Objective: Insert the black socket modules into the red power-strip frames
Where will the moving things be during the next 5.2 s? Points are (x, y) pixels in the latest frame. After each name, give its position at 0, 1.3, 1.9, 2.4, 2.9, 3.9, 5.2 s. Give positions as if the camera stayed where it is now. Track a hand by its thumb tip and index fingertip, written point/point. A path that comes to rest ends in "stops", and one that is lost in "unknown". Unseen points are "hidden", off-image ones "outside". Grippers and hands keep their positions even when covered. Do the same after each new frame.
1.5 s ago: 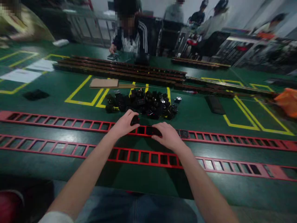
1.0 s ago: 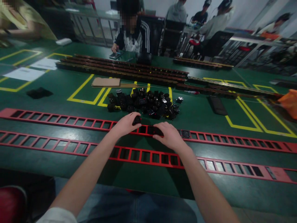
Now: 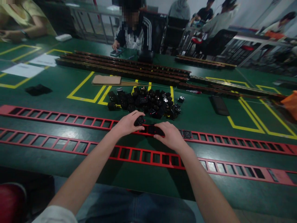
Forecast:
black socket module: (139, 121) (140, 122) (140, 124) (141, 125) (142, 126) (142, 127) (142, 129)
left hand: (143, 128)/(145, 116) (142, 126)/(145, 118) (143, 131)/(146, 120) (144, 132)/(147, 122) (145, 134)/(148, 123) (147, 133)/(148, 126) (145, 133)/(148, 127)

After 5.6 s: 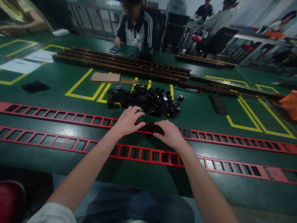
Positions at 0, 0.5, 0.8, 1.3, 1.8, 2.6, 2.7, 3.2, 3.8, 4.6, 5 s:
long red power-strip frame: (150, 128) (150, 128) (150, 129) (150, 129) (163, 126) (163, 129) stops
black socket module: (142, 128) (142, 128) (142, 128) (142, 128) (156, 125) (155, 128) stops
black socket module: hidden (133, 113) (133, 113) (135, 112) (135, 114) (141, 118) (141, 120) (138, 122) (139, 118) (146, 125) (146, 126)
left hand: (144, 123)/(145, 115) (135, 116)/(135, 108) (134, 116)/(135, 109) (134, 112)/(139, 106) (130, 117)/(140, 111) (140, 124)/(146, 113) (141, 125)/(146, 115) (143, 126)/(142, 120) (140, 122)/(147, 112) (149, 131)/(151, 124) (147, 131)/(150, 125)
right hand: (154, 134)/(153, 125) (154, 134)/(153, 125) (154, 134)/(154, 125) (156, 136)/(153, 124) (169, 133)/(165, 123) (161, 135)/(161, 125) stops

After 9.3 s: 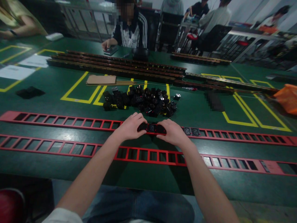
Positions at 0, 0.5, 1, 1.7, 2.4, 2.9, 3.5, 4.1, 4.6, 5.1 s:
black socket module: hidden hidden hidden hidden hidden hidden hidden (141, 102) (139, 102) (133, 124)
left hand: (145, 131)/(146, 125) (145, 131)/(145, 125) (145, 131)/(145, 125) (149, 130)/(149, 126) (149, 131)/(150, 124) (146, 131)/(148, 125) (146, 131)/(148, 125) (143, 107)/(142, 96) (140, 106)/(141, 100) (133, 127)/(138, 119)

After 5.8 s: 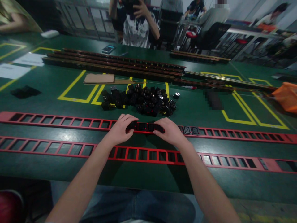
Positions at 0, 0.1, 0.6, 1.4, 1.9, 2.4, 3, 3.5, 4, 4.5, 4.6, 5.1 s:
left hand: (132, 128)/(139, 120) (132, 128)/(139, 120) (132, 129)/(139, 121) (132, 129)/(138, 122) (133, 128)/(137, 121) (133, 128)/(136, 122) (132, 128)/(136, 122) (132, 127)/(136, 122) (133, 128)/(136, 122) (134, 127)/(137, 122) (134, 128)/(136, 122) (123, 130)/(125, 120)

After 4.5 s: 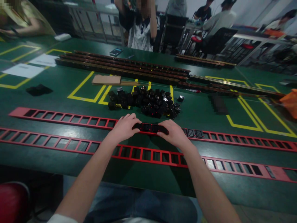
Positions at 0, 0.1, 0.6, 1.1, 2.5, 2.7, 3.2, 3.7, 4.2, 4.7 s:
long red power-strip frame: (162, 129) (162, 129) (163, 130) (176, 132) stops
black socket module: (146, 128) (146, 128) (146, 128) (159, 130) stops
black socket module: (137, 126) (138, 126) (139, 127) (151, 129) stops
black socket module: hidden hidden hidden hidden hidden hidden (143, 115) (139, 119) (139, 122) (140, 123)
left hand: (138, 128)/(141, 123) (138, 128)/(141, 123) (127, 130)/(130, 121) (140, 133)/(142, 123) (152, 132)/(151, 125) (149, 121)/(149, 115) (143, 118)/(145, 112) (142, 123)/(143, 111) (141, 125)/(144, 116) (143, 125)/(145, 117)

